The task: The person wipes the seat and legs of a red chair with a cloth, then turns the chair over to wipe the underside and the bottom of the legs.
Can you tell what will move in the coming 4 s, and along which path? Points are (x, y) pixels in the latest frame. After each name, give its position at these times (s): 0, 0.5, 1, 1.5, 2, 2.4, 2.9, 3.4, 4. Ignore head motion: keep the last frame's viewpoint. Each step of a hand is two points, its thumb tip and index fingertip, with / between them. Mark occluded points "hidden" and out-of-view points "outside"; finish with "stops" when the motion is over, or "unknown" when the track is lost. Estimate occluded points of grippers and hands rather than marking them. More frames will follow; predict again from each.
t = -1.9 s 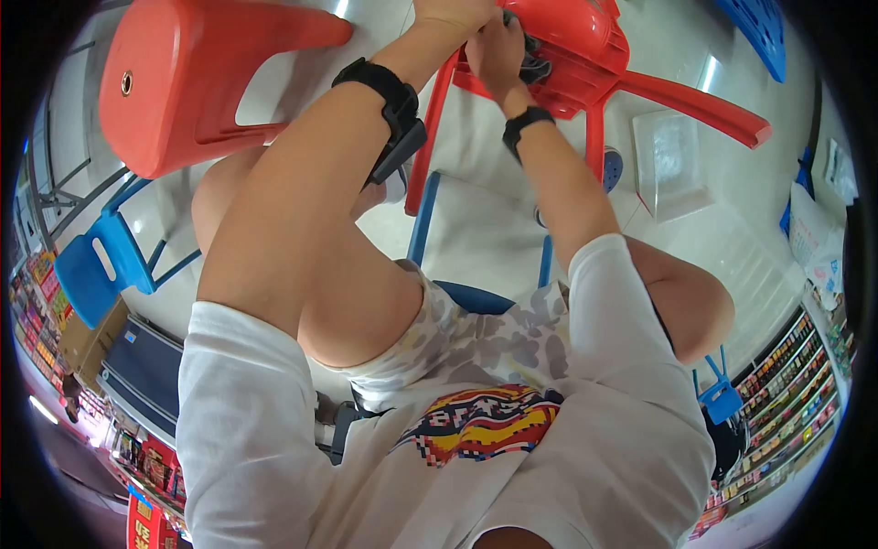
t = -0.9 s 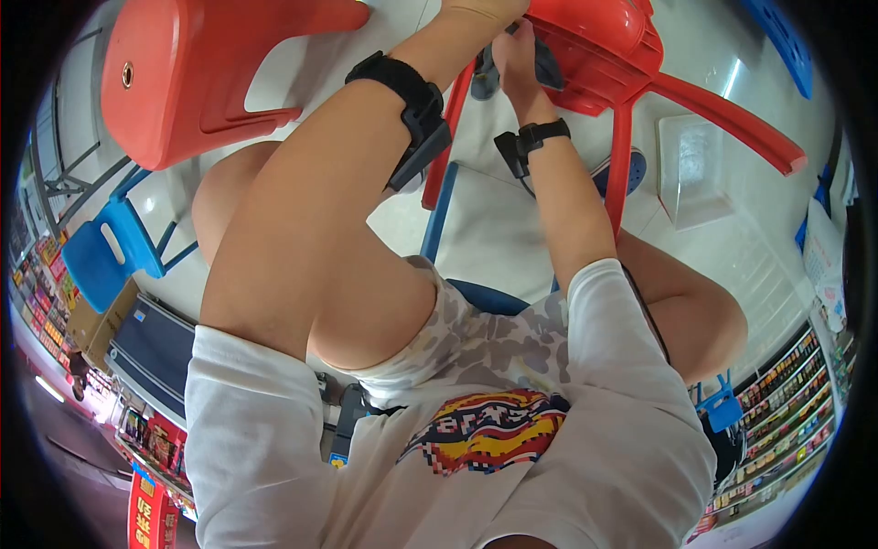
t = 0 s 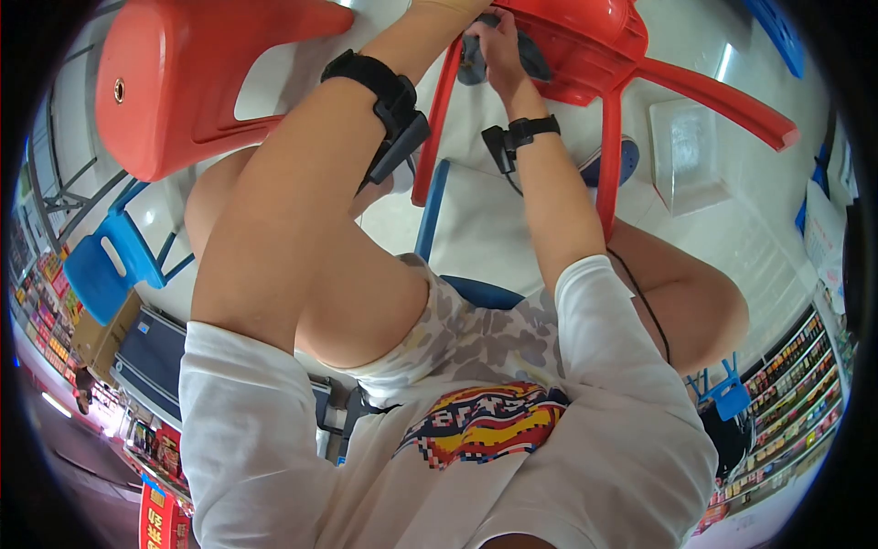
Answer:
red plastic chair: (571, 41) (569, 40) (568, 36) (573, 46) (569, 47) (572, 45) (554, 39) (555, 40) (555, 29)
gray cloth: (499, 52) (501, 45) (543, 54) (567, 75) (570, 75) (591, 71) (592, 79) (507, 60) (520, 52)
right hand: (473, 22)/(479, 10) (520, 39)/(523, 20) (582, 59)/(587, 44) (588, 65)/(616, 55) (589, 61)/(602, 53) (622, 56)/(645, 54) (604, 47)/(617, 34) (502, 73)/(502, 57) (472, 43)/(494, 25)

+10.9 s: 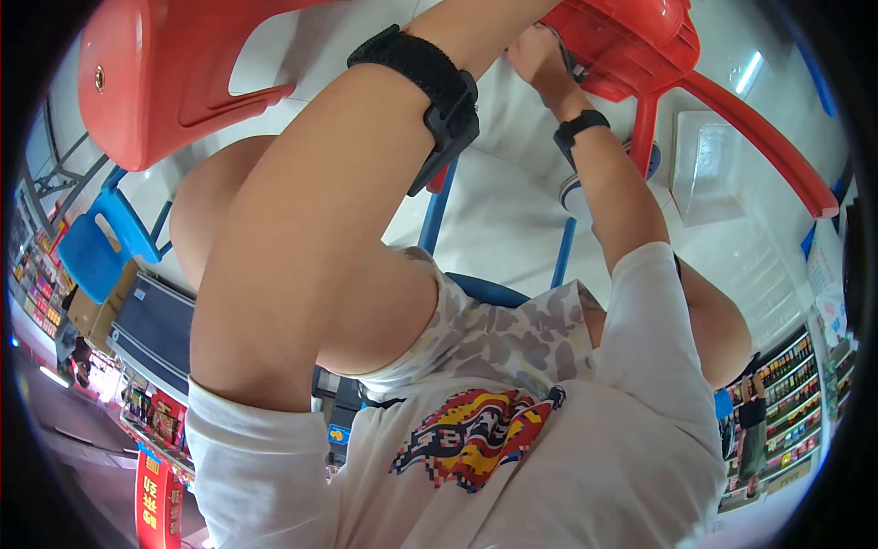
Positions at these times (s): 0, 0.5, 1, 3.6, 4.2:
gray cloth: hidden hidden (534, 78) (574, 78) (585, 78)

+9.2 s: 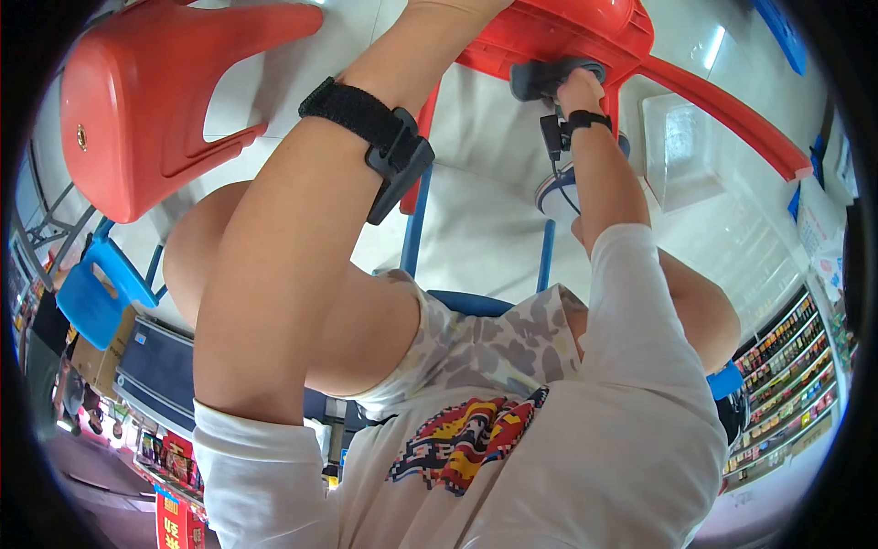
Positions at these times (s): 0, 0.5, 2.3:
right hand: (567, 84)/(577, 80) (586, 79)/(601, 72) unknown

